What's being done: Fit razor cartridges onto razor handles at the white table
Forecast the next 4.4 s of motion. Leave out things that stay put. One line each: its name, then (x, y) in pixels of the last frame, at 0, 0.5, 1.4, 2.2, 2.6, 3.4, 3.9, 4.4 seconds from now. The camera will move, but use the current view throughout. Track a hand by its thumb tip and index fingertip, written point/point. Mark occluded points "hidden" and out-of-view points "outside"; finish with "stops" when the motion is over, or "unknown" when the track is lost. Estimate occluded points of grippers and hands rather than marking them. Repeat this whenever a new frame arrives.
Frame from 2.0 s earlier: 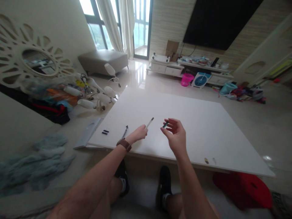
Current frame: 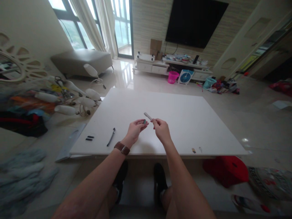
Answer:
white toothbrush with dark bristles: (151, 119) (148, 122) (152, 120) (148, 123) (148, 122) (148, 122) (144, 128) (146, 125)
left hand: (147, 124)/(146, 121) (143, 122)/(140, 118) (143, 122)/(138, 118) (142, 122)/(138, 118) (142, 122)/(138, 118) (140, 122)/(139, 118) (139, 119)/(137, 117) (140, 120)/(139, 118)
right hand: (153, 118)/(151, 123) (150, 122)/(149, 126) (153, 120)/(152, 124) (151, 123)/(150, 127) (150, 122)/(150, 127) (149, 122)/(150, 127) (146, 127)/(147, 130) (147, 125)/(148, 128)

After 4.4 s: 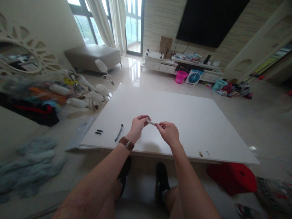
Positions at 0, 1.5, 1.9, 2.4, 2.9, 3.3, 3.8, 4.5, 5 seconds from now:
white toothbrush with dark bristles: (155, 124) (156, 123) (160, 119) (159, 119) (159, 119) (160, 120) (153, 128) (152, 128) (156, 129)
left hand: (149, 118)/(148, 117) (150, 123)/(151, 118) (151, 124)/(151, 119) (150, 124)/(151, 119) (150, 124)/(152, 119) (151, 124)/(152, 119) (149, 119)/(148, 118) (150, 119)/(150, 119) (145, 115)/(144, 114)
right hand: (156, 124)/(157, 127) (158, 122)/(159, 127) (161, 120)/(161, 124) (161, 120)/(161, 124) (161, 119)/(161, 124) (161, 119)/(162, 124) (154, 126)/(157, 130) (153, 126)/(156, 130) (158, 129)/(157, 133)

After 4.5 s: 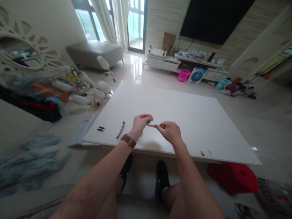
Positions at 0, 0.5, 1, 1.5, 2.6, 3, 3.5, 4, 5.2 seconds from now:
white toothbrush with dark bristles: (154, 126) (158, 127) (156, 130) (155, 129) (154, 129) (153, 132) (149, 147) (153, 131) (144, 148)
green and gray razor cartridge: (150, 120) (146, 116) (141, 111) (134, 107) (137, 108) (138, 109) (139, 109) (136, 108) (141, 110)
left hand: (152, 117)/(152, 117) (148, 112)/(146, 112) (142, 110)/(138, 108) (136, 106)/(133, 104) (140, 108)/(137, 106) (141, 109)/(138, 107) (142, 109)/(139, 107) (139, 108)/(135, 105) (144, 110)/(141, 108)
right hand: (156, 124)/(158, 128) (160, 127)/(159, 131) (160, 132)/(157, 131) (160, 132)/(156, 131) (156, 133)/(154, 130) (156, 135)/(155, 135) (154, 147)/(153, 148) (155, 132)/(154, 133) (147, 147)/(147, 148)

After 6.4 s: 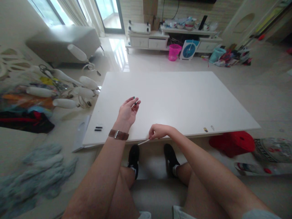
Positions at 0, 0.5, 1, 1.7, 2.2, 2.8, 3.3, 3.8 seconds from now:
white toothbrush with dark bristles: (146, 141) (152, 119) (149, 120) (147, 122) (152, 131) stops
green and gray razor cartridge: (135, 102) (134, 100) (142, 103) (151, 105) (160, 107) (158, 109) (156, 110) (165, 114)
left hand: (138, 99)/(134, 98) (137, 100)/(133, 98) (143, 103)/(140, 100) (150, 108)/(146, 101) (160, 110)/(156, 104) (159, 108)/(156, 106) (156, 109)/(154, 105) (154, 109)/(154, 107)
right hand: (152, 139)/(150, 140) (158, 121)/(154, 120) (153, 124)/(151, 122) (145, 120)/(147, 119) (163, 104)/(162, 107) (159, 110)/(162, 110) (155, 115)/(154, 107) (163, 118)/(164, 113)

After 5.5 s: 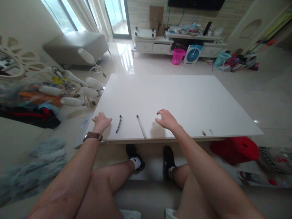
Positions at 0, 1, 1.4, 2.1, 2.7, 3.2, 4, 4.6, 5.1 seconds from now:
black and green razor cartridge: hidden (153, 110) (150, 113) (149, 111) (153, 109) (154, 109) (149, 110) (155, 99) (156, 100)
clear plastic case with black cartridge: hidden hidden (148, 116) (146, 115) (115, 118) (111, 119) (102, 123) stops
left hand: (112, 120)/(106, 115) (151, 102)/(155, 105) (149, 104)/(152, 107) (146, 103)/(150, 106) (117, 112)/(109, 110) (115, 120)/(106, 116) (150, 108)/(151, 113) (157, 104)/(159, 103) (160, 107)/(163, 106)
right hand: (157, 119)/(156, 116) (153, 112)/(151, 112) (151, 116)/(150, 115) (150, 112)/(149, 113) (156, 111)/(153, 109) (156, 111)/(154, 110) (152, 110)/(149, 111) (166, 106)/(169, 102) (168, 107)/(174, 105)

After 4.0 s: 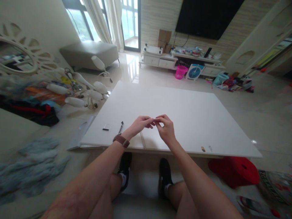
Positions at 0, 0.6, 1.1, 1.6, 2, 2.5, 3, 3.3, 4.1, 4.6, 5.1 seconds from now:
black and green razor cartridge: (154, 120) (164, 113) (167, 116) (167, 118) (168, 117) (174, 120) (177, 122) stops
left hand: (154, 118)/(155, 122) (162, 115)/(164, 115) (165, 119)/(168, 119) (166, 119)/(169, 120) (167, 119)/(170, 119) (173, 123)/(176, 127) (177, 127)/(180, 130) (178, 128)/(183, 126) (180, 130)/(182, 124) stops
right hand: (156, 120)/(153, 121) (171, 118)/(173, 115) (173, 121)/(179, 119) (175, 123)/(178, 121) (176, 121)/(180, 118) (175, 121)/(169, 120) (180, 122)/(173, 122) (181, 123)/(173, 122) (180, 122)/(176, 124) (180, 121)/(174, 121) (179, 121)/(173, 124)

